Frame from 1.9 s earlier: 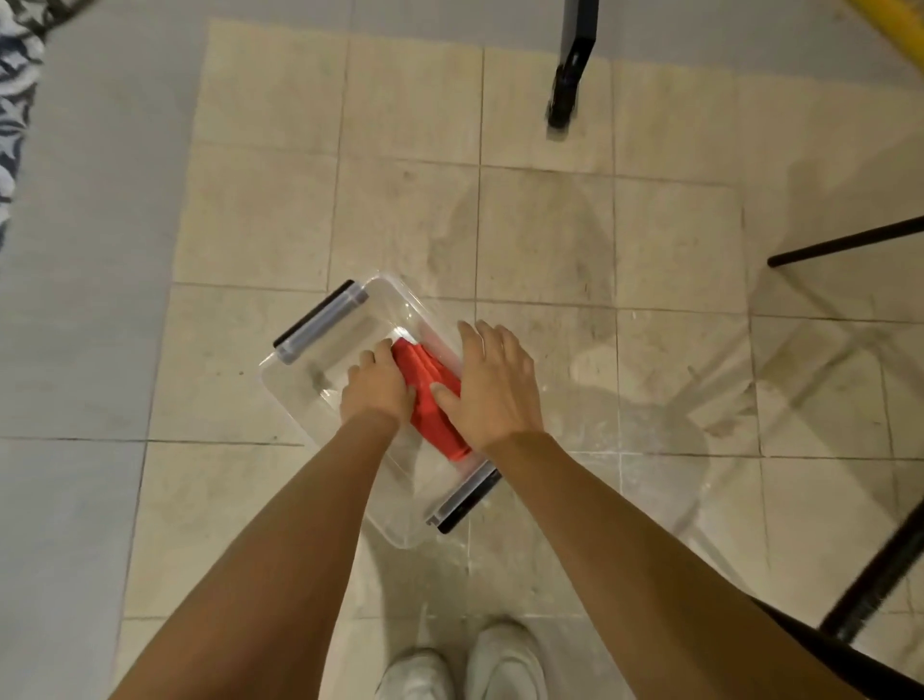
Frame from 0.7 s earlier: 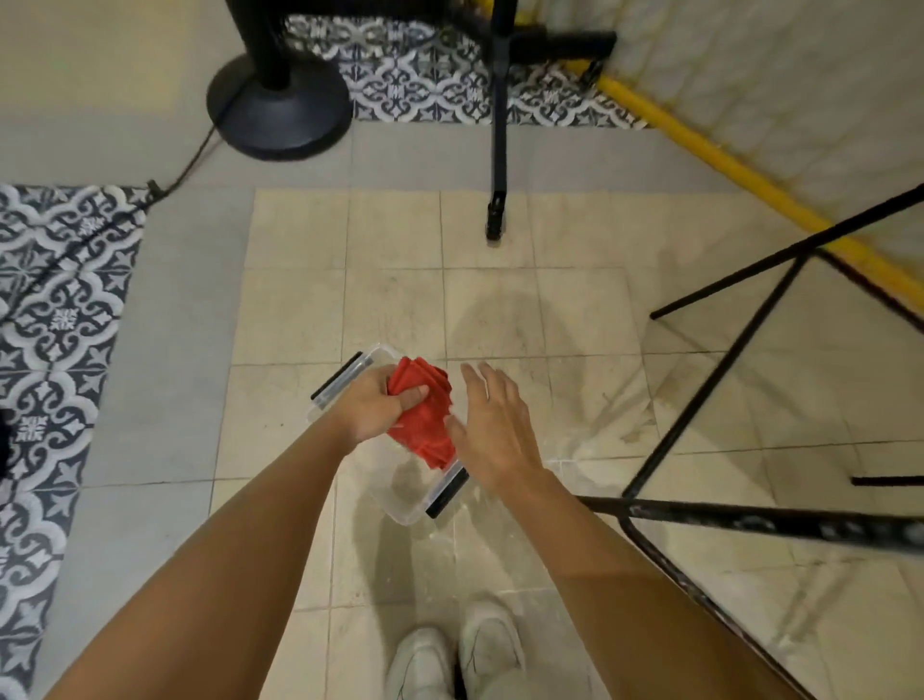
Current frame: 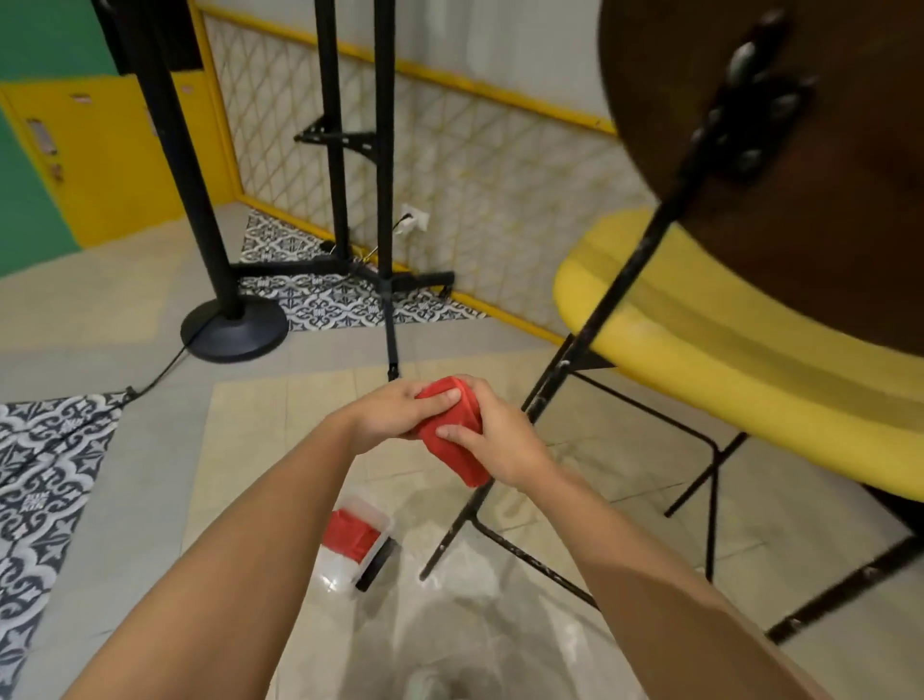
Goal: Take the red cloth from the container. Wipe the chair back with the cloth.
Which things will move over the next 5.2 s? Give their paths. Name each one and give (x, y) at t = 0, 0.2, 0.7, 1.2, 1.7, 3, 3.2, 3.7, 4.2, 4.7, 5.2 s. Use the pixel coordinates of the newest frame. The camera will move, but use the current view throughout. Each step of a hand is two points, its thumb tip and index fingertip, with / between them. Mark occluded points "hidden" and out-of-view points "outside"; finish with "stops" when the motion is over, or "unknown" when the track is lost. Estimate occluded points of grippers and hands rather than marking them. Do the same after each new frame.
red cloth: (453, 429) (527, 431) (787, 352) outside (887, 188) (865, 73) (851, 130) (873, 44) (844, 64) (829, 77) (808, 91)
left hand: (462, 393)/(466, 412) (521, 367)/(523, 386) (785, 219)/(781, 224) outside/(722, 7) (719, 15)/(704, 9) (715, 2)/(738, 26) (706, 9)/(726, 21) (698, 5)/(706, 29) (672, 8)/(690, 23) (693, 7)/(704, 26) (705, 3)/(714, 24)
right hand: (434, 426)/(450, 375) (483, 406)/(503, 363) (730, 301)/(732, 252) (893, 47)/outside (798, 235)/(782, 200) (790, 141)/(776, 87) (751, 166)/(718, 136) (744, 93)/(740, 53) (747, 123)/(742, 107) (774, 156)/(757, 117) (797, 175)/(782, 129)

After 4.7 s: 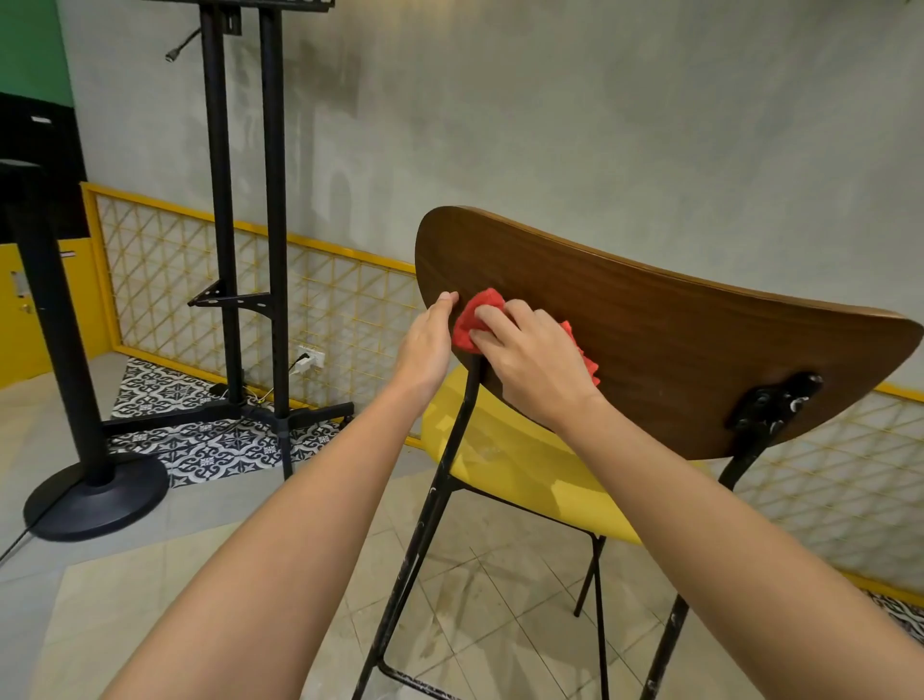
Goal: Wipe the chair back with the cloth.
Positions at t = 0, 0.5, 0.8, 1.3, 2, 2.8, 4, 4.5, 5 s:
red cloth: (508, 329) (502, 334) (504, 324) (505, 340) (488, 374) (504, 344) (514, 373) (520, 370) (521, 366)
left hand: (443, 292)/(459, 290) (447, 292)/(463, 290) (443, 301)/(463, 300) (448, 300)/(467, 299) (447, 311)/(460, 306) (428, 304)/(444, 302) (446, 307)/(456, 301) (449, 306)/(460, 303) (448, 329)/(458, 323)
right hand: (501, 360)/(489, 341) (516, 369)/(502, 346) (520, 360)/(503, 335) (506, 368)/(492, 348) (488, 386)/(469, 374) (482, 363)/(479, 351) (497, 388)/(484, 379) (504, 383)/(492, 377) (507, 375)/(493, 364)

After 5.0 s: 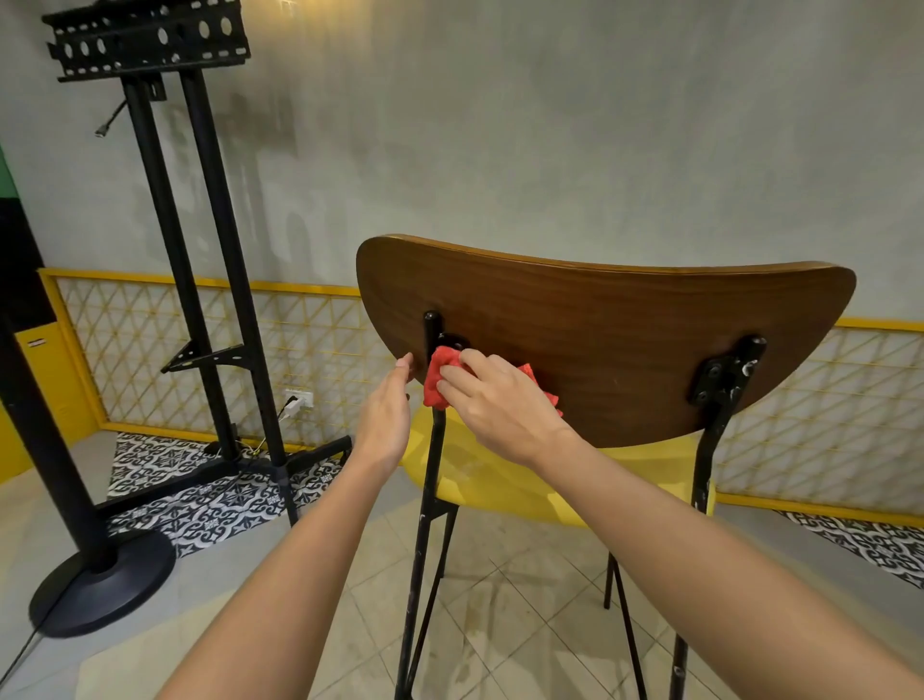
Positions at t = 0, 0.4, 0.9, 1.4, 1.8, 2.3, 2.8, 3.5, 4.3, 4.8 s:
red cloth: (476, 381) (483, 402) (440, 413) (436, 431) (452, 391) (441, 400) (432, 429) (427, 447) (437, 440) (443, 484)
left hand: (399, 358)/(412, 349) (399, 376)/(415, 371) (390, 390)/(410, 386) (386, 394)/(407, 392) (378, 394)/(408, 394) (373, 401)/(407, 398) (382, 406)/(417, 406) (389, 403)/(418, 404) (385, 406)/(417, 406) (372, 421)/(404, 428)
right hand: (463, 394)/(450, 384) (474, 433)/(450, 402) (461, 445)/(436, 410) (461, 463)/(441, 440) (430, 414)/(427, 403) (435, 415)/(432, 407) (445, 448)/(436, 446) (456, 468)/(435, 456) (448, 459)/(434, 437) (438, 459)/(427, 451)

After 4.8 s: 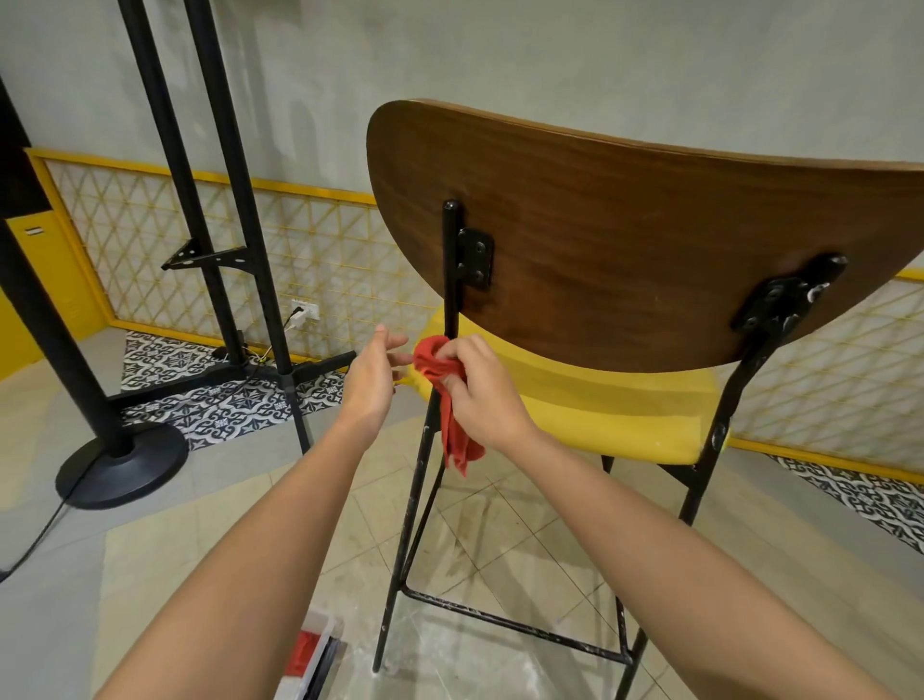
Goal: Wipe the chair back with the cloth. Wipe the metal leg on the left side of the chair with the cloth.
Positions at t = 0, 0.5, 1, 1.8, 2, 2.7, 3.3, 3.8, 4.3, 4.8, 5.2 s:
red cloth: (450, 397) (420, 410) (425, 365) (455, 391) (444, 378) (424, 421) (426, 433) (428, 438) (419, 462) (419, 466) (433, 483)
left hand: (378, 326)/(412, 337) (422, 357)/(436, 369) (404, 293)/(412, 313) (446, 345)/(455, 346) (440, 329)/(446, 326) (433, 384)/(433, 369) (436, 401)/(419, 390) (439, 405)/(424, 395) (423, 423)/(419, 413) (426, 426)/(419, 419) (436, 442)/(413, 442)
right hand: (447, 371)/(435, 362) (430, 366)/(431, 359) (467, 357)/(471, 346) (479, 362)/(480, 345) (476, 371)/(477, 346) (463, 410)/(460, 368) (466, 418)/(466, 371) (461, 419)/(461, 372) (464, 423)/(464, 374) stops

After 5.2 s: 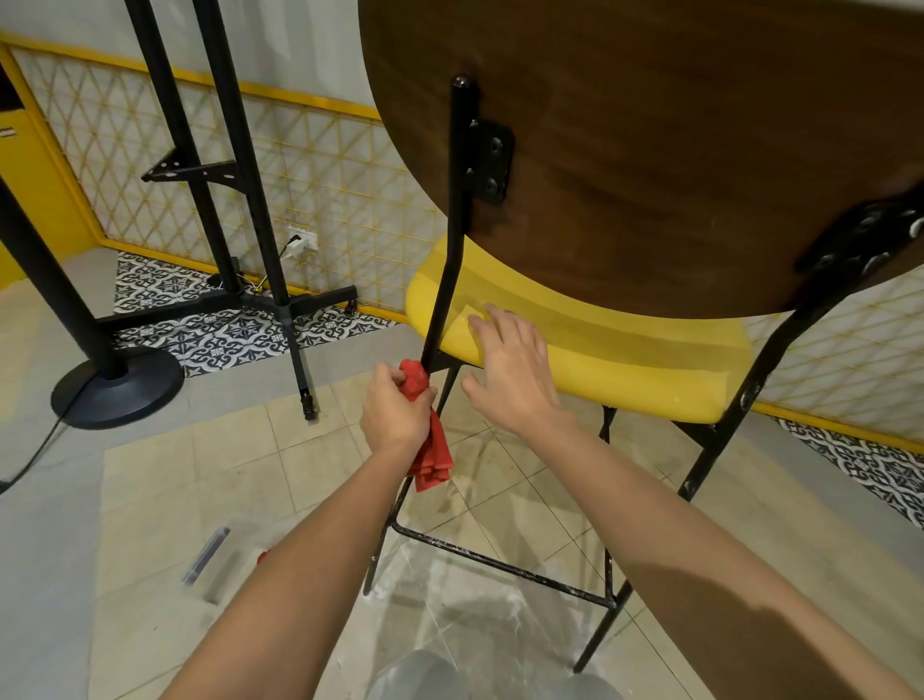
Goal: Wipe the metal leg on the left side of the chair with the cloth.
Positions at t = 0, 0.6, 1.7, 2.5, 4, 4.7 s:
red cloth: (427, 426) (424, 407) (423, 373) (409, 416) (422, 448) (399, 444)
left hand: (433, 382)/(407, 381) (432, 361)/(415, 355) (431, 345)/(422, 324) (409, 379)/(409, 364) (375, 400)/(392, 397) (372, 402)/(388, 397)
right hand: (470, 367)/(474, 310) (474, 369)/(478, 311) (440, 364)/(442, 324) (424, 421)/(429, 381) (442, 408)/(443, 401) (405, 415)/(424, 409)

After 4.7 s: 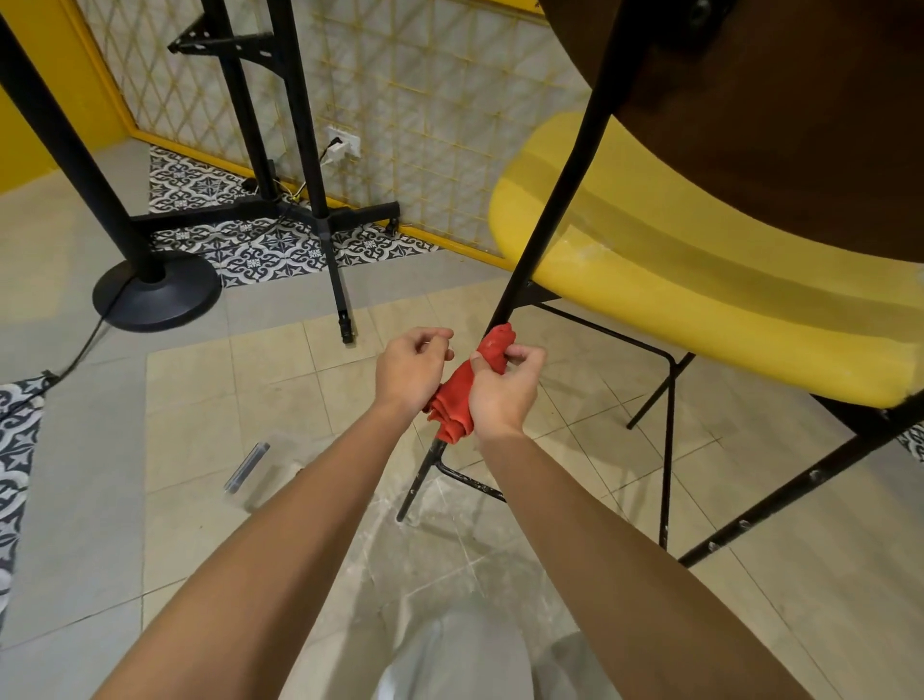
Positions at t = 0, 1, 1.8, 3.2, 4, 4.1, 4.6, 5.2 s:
red cloth: (466, 387) (476, 388) (464, 431) (480, 404) (463, 409) (456, 424) (494, 369) (499, 365)
left hand: (437, 336)/(454, 331) (445, 338)/(457, 335) (436, 359)/(453, 355) (464, 364)/(450, 343) (464, 358)/(467, 348) (461, 372)/(460, 363) (492, 323)/(481, 293) (492, 320)/(483, 288)
right hand: (474, 354)/(499, 350) (478, 353)/(504, 344) (471, 394)/(473, 379) (511, 376)/(504, 365) (515, 357)/(495, 352) (516, 354)/(491, 350) (541, 330)/(505, 329) (546, 323)/(509, 320)

